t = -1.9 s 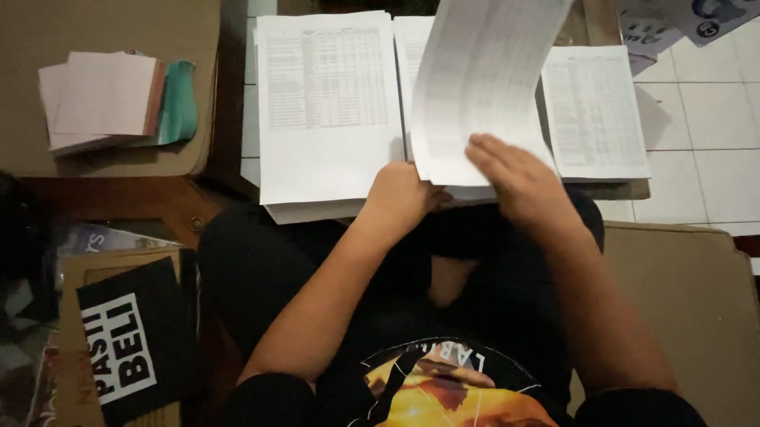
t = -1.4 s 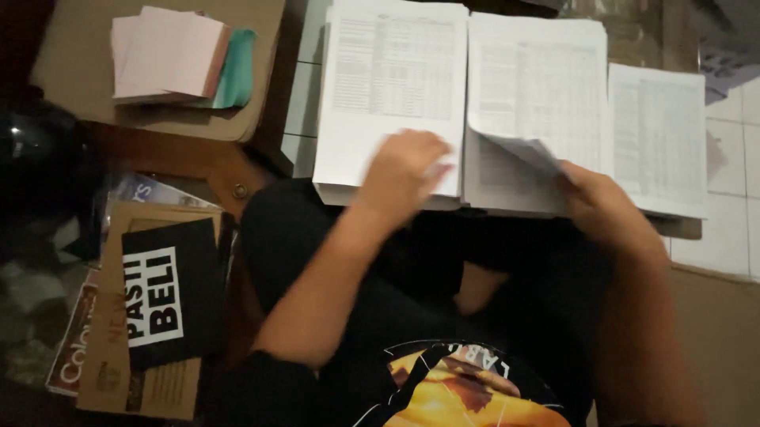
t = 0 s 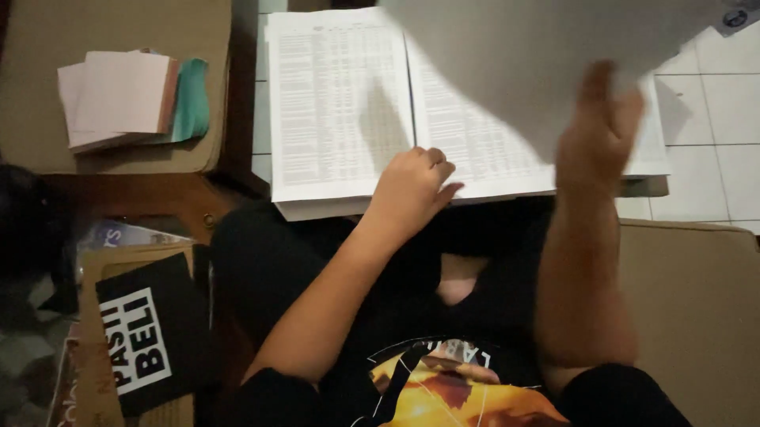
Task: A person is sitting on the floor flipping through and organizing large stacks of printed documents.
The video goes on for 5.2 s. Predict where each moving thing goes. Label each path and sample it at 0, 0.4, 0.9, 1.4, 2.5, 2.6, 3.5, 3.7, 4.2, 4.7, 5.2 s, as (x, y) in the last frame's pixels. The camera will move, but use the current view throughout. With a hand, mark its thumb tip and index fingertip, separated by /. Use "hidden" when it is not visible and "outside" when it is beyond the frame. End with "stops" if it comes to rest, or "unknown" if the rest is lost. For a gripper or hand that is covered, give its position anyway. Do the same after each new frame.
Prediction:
bundle of printed sheets: (534, 53) (492, 82) (485, 91) (476, 76) (335, 95) (331, 95) (491, 54) (521, 59) (484, 89) (475, 89) (381, 44)
left hand: (458, 183)/(442, 178) (454, 194)/(445, 193) (440, 190)/(438, 192) (367, 171)/(365, 157) (305, 203)/(301, 195) (300, 207)/(301, 203) (439, 170)/(432, 161) (466, 201)/(448, 192) (446, 202)/(442, 192) (450, 169)/(445, 173) (315, 185)/(308, 161)
right hand: (608, 65)/(637, 87) (519, 164)/(485, 146) (506, 181)/(478, 156) (531, 151)/(527, 157) (351, 172)/(334, 157) (350, 175)/(332, 157) (575, 51)/(601, 65) (540, 101)/(548, 73) (505, 178)/(479, 158) (500, 177)/(481, 155) (433, 117)/(405, 79)

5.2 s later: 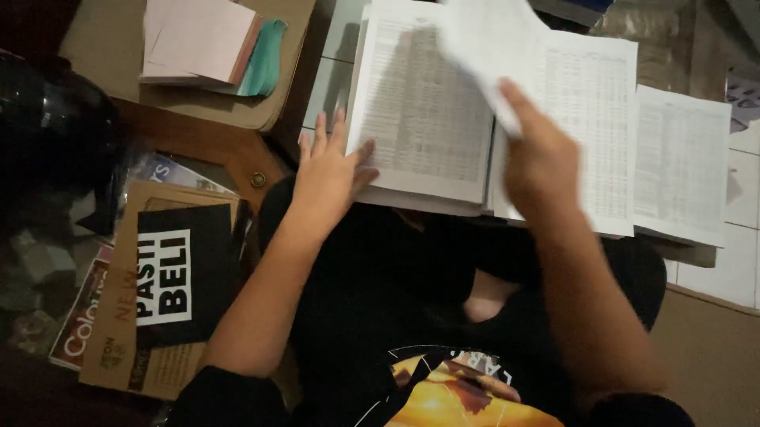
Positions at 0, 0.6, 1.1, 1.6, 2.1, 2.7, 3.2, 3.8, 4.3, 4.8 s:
bundle of printed sheets: (493, 47) (424, 91) (531, 69) (572, 109) (560, 107) (430, 88) (438, 79) (594, 100) (567, 108) (443, 56)
left hand: (377, 170)/(375, 145) (365, 184)/(362, 177) (476, 166)/(474, 161) (510, 207)/(497, 206) (490, 173)/(487, 173) (374, 183)/(372, 171) (395, 122)/(389, 75) (512, 216)/(502, 204) (502, 182)/(501, 178) (382, 176)/(376, 164)
right hand: (521, 132)/(507, 87) (417, 169)/(404, 151) (555, 125)/(540, 125) (577, 193)/(556, 169) (589, 193)/(571, 178) (429, 158)/(416, 141) (470, 132)/(458, 131) (601, 180)/(575, 156) (599, 203)/(573, 174) (464, 129)/(449, 101)

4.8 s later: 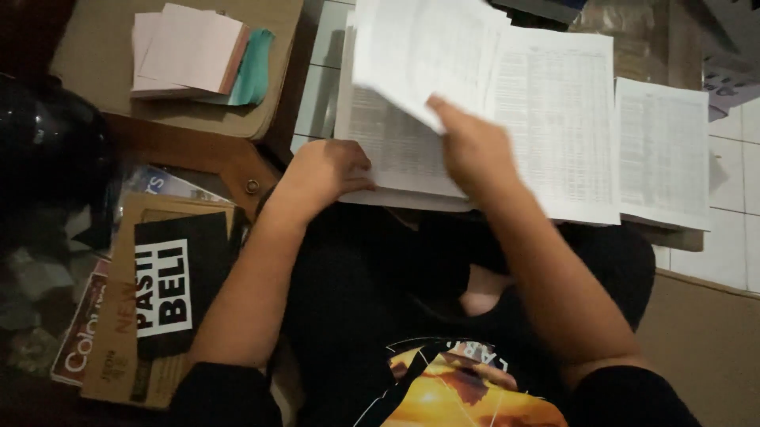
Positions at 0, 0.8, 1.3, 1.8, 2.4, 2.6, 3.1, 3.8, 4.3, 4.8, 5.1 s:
bundle of printed sheets: (425, 59) (432, 77) (574, 70) (555, 117) (542, 116) (554, 122) (519, 120) (466, 144) (590, 39) (551, 75) (558, 63)
left hand: (373, 178)/(368, 167) (418, 59)/outside (419, 79)/(417, 69) (419, 92)/(442, 73) (412, 89)/(402, 49) (411, 92)/(434, 63) (407, 90)/(414, 72) (452, 130)/(453, 88) (440, 113)/(457, 91) (453, 105)/(457, 97) (446, 113)/(448, 122)
right hand: (450, 128)/(434, 102) (471, 131)/(457, 112) (655, 140)/(655, 112) (680, 142)/(693, 105) (659, 152)/(733, 127) (660, 152)/outside (591, 162)/(606, 129) (475, 278)/(471, 190) (583, 147)/(593, 119) (564, 135)/(568, 111) (542, 154)/(543, 136)

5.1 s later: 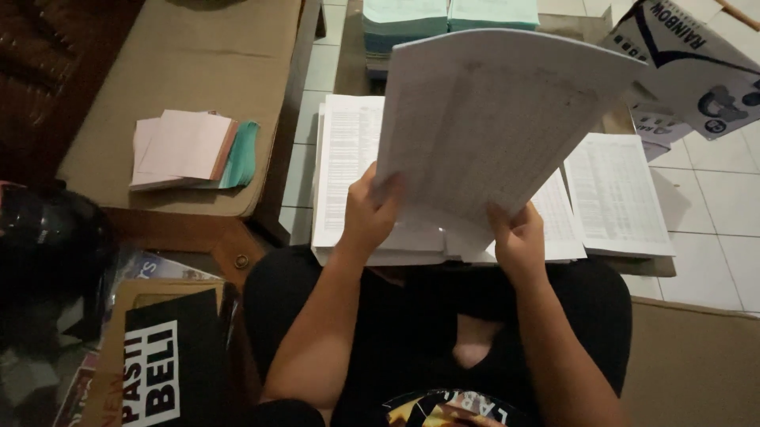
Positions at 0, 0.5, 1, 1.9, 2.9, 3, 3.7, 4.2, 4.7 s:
bundle of printed sheets: (487, 130) (489, 149) (734, 225) (625, 181) (612, 186) (612, 187) (611, 188) (627, 178) (614, 182)
left hand: (400, 178)/(404, 184) (445, 214)/(442, 190) (637, 235)/(663, 230) (585, 250)/(568, 211) (590, 243)/(571, 213) (591, 242)/(571, 214) (594, 247)/(571, 212) (630, 230)/(570, 205) (620, 234)/(570, 212)
right hand: (492, 203)/(491, 187) (532, 301)/(532, 298) (696, 320)/(698, 305) (634, 251)/(638, 260) (624, 243)/(626, 247) (625, 244)/(628, 248) (624, 244)/(630, 247) (692, 250)/(688, 252) (670, 235)/(664, 232)

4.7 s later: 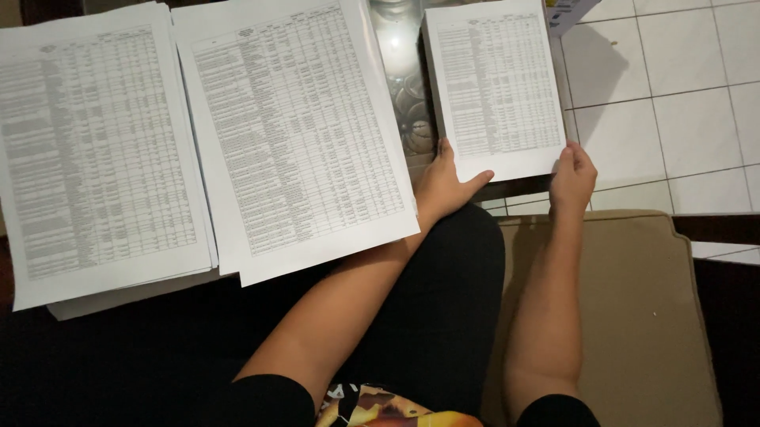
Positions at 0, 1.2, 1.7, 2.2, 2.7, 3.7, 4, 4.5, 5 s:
bundle of printed sheets: (496, 89) (452, 125) stops
bundle of printed sheets: (297, 133) (297, 133) (296, 129) (301, 140) (284, 139) (79, 149) (84, 148) (70, 144) (330, 52)
left hand: (493, 172)/(444, 141) (286, 273)/(268, 257) (247, 252)/(251, 254) (136, 254)/(135, 249) (83, 238)/(50, 221) (85, 292)/(75, 284) (70, 285)/(71, 283) outside (305, 250)/(288, 204)
right hand: (568, 150)/(565, 143) (389, 265)/(396, 242) (317, 253)/(309, 249) (327, 254)/(306, 234) (282, 251)/(269, 235) (82, 265)/(61, 248) (88, 266)/(73, 248) (95, 251)/(99, 238) (257, 218)/(287, 145)

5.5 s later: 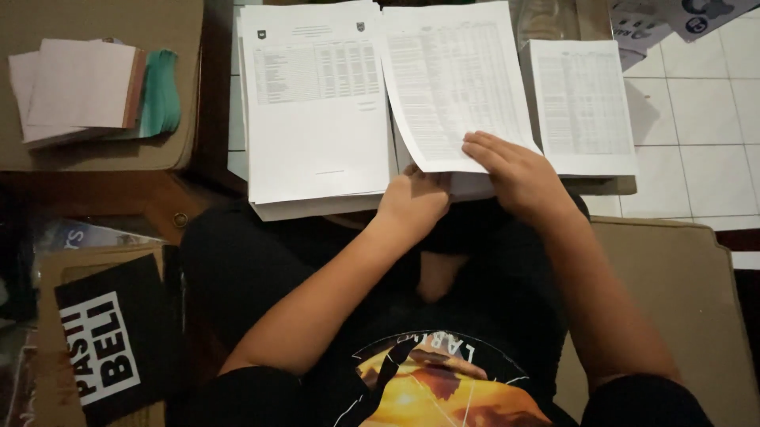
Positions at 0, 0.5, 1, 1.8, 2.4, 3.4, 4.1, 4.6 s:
left hand: (451, 185)/(444, 183) (447, 185)/(446, 186) (407, 205)/(410, 171) (403, 202)/(404, 149) (403, 203)/(401, 148) (396, 197)/(395, 194) (404, 198)/(404, 193) (419, 188)/(420, 176)

